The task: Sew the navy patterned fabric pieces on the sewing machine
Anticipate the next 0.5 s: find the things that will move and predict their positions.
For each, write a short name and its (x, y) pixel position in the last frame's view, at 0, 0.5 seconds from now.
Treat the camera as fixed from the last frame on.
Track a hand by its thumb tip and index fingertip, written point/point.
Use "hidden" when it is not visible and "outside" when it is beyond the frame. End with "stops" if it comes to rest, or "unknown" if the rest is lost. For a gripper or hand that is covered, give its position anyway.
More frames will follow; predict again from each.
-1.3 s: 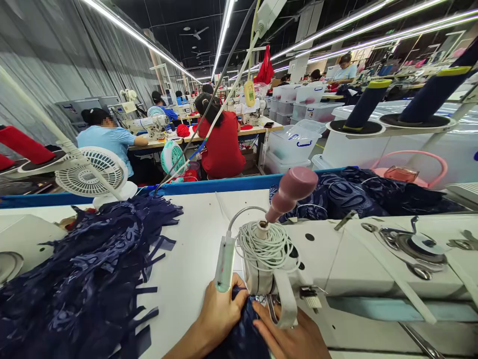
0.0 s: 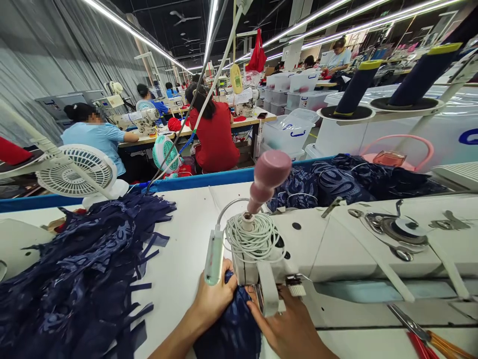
right hand: (254, 299)/(246, 284) (284, 290)/(271, 294)

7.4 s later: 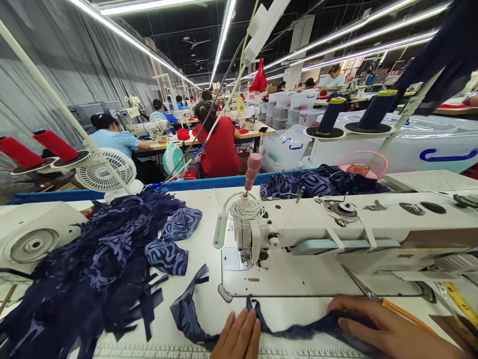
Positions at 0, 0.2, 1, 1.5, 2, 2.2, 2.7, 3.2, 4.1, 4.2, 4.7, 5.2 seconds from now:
long navy fabric band with mesh wings: (258, 321) (262, 319) (259, 317) (257, 317) (256, 315) (255, 314) (257, 314) (255, 308) (256, 299) (256, 297) stops
left hand: (254, 342)/(258, 323) (266, 345)/(267, 324) (261, 339)/(266, 322) (261, 330)/(265, 321) (264, 334)/(265, 322) (261, 335)/(264, 323) (263, 336)/(266, 322) (265, 336)/(262, 318) (258, 317)/(259, 308) (256, 317)/(259, 310) (261, 316)/(260, 306) (261, 311)/(259, 305)

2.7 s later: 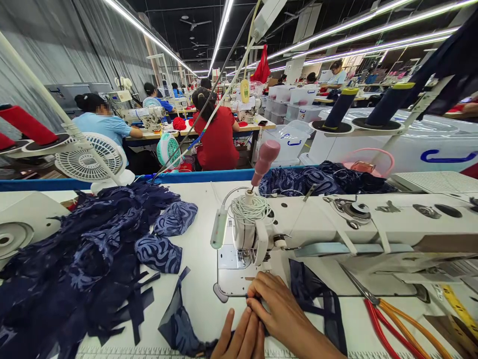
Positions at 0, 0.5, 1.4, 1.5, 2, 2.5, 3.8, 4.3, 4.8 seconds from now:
long navy fabric band with mesh wings: (255, 317) (253, 311) (254, 300) (254, 299) (253, 297) (253, 295) (256, 306) (257, 311) (258, 318)
left hand: (262, 341)/(264, 325) (263, 341)/(260, 320) (256, 320)/(257, 310) (254, 320)/(256, 311) (258, 318)/(257, 308) (259, 313)/(257, 306) (253, 305)/(253, 310) unknown
right hand: (255, 298)/(255, 302) (268, 307)/(258, 302) (271, 319)/(255, 303) (273, 318)/(255, 304) (266, 321)/(257, 302) (271, 313)/(255, 301) unknown

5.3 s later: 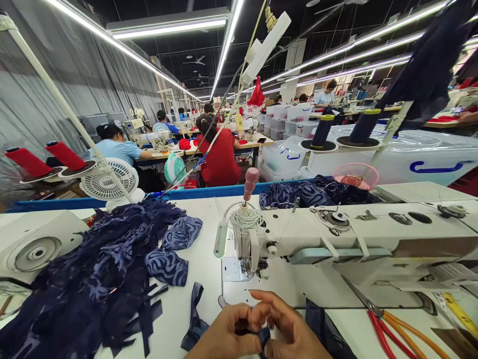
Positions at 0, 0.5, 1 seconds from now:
long navy fabric band with mesh wings: (261, 337) (257, 320) (257, 326)
right hand: (264, 345)/(250, 297) (256, 319)/(255, 308) (257, 309)/(256, 321)

